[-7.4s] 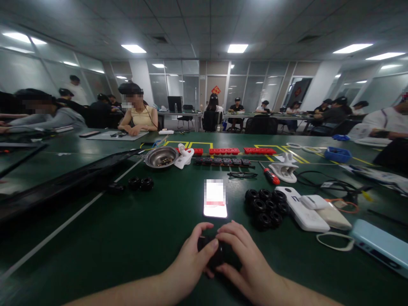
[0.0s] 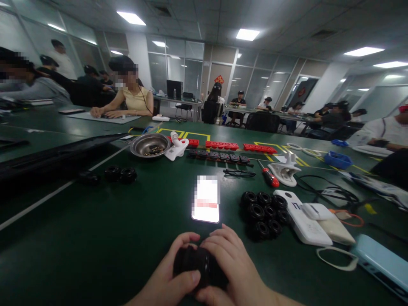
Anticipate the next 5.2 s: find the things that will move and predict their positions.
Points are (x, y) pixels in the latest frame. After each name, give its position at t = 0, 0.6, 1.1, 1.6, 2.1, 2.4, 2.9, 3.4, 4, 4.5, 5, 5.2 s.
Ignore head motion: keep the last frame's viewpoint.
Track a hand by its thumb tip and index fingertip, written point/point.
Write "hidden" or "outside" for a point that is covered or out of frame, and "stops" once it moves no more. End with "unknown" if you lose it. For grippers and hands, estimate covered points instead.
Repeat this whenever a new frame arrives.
black toy wheel assembly: (200, 267) (197, 269) (196, 269) (198, 272) (202, 277) (202, 275) (200, 276) (201, 275) (202, 274) (201, 272) (200, 274) (203, 260)
left hand: (197, 267)/(195, 242) (198, 270)/(196, 240) (195, 268)/(193, 238) (198, 259)/(195, 238) (197, 261)/(197, 240) (198, 266)/(198, 237) (196, 259)/(199, 242) (196, 258)/(198, 244) (198, 263)/(199, 244) (199, 262)/(197, 242) (200, 262)/(196, 240) (197, 248)/(193, 234)
right hand: (197, 303)/(201, 248) (197, 302)/(196, 253) (201, 305)/(195, 253) (202, 299)/(196, 257) outside/(201, 256) outside/(199, 257) outside/(198, 257) outside/(201, 251) outside/(201, 259) outside/(200, 255) (198, 305)/(198, 259) (215, 300)/(203, 254)

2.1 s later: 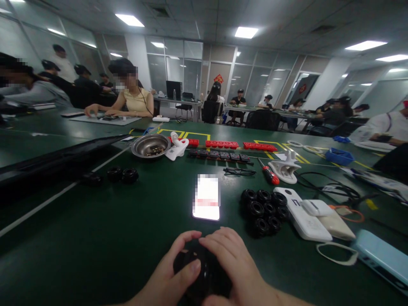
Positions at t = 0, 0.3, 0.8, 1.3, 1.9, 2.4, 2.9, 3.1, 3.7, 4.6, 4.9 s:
black toy wheel assembly: (201, 271) (202, 270) (199, 271) (201, 270) (202, 268) (200, 267) (199, 268) (202, 255) (201, 263) stops
left hand: (197, 256)/(197, 237) (198, 260)/(198, 234) (196, 255)/(199, 239) (196, 253)/(199, 241) (198, 258)/(199, 241) (198, 257)/(198, 239) (200, 257)/(196, 237) (196, 244)/(193, 232) (198, 252)/(194, 232) (202, 250)/(195, 234) (203, 264)/(195, 232)
right hand: outside/(200, 251) outside/(198, 252) (200, 305)/(197, 252) (197, 299)/(201, 246) outside/(200, 254) (198, 298)/(199, 250) (197, 297)/(197, 254) (213, 291)/(203, 249) (199, 290)/(200, 250) (205, 281)/(195, 249) (200, 287)/(197, 247)

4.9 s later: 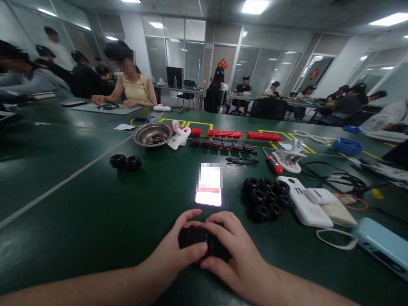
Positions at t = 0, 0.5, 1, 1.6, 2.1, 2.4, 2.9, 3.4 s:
black toy wheel assembly: (203, 242) (204, 242) (203, 243) (202, 246) (201, 252) stops
left hand: (206, 243)/(198, 216) (208, 246)/(198, 216) (202, 235)/(199, 218) (201, 238)/(200, 221) (201, 235)/(199, 221) (208, 243)/(201, 220) (205, 243)/(203, 222) (203, 240)/(200, 220)
right hand: (202, 263)/(199, 229) (201, 264)/(201, 228) (201, 267)/(200, 230) (202, 272)/(196, 231) (201, 276)/(196, 234) (200, 277)/(199, 232) (200, 278)/(199, 236) (201, 269)/(199, 235)

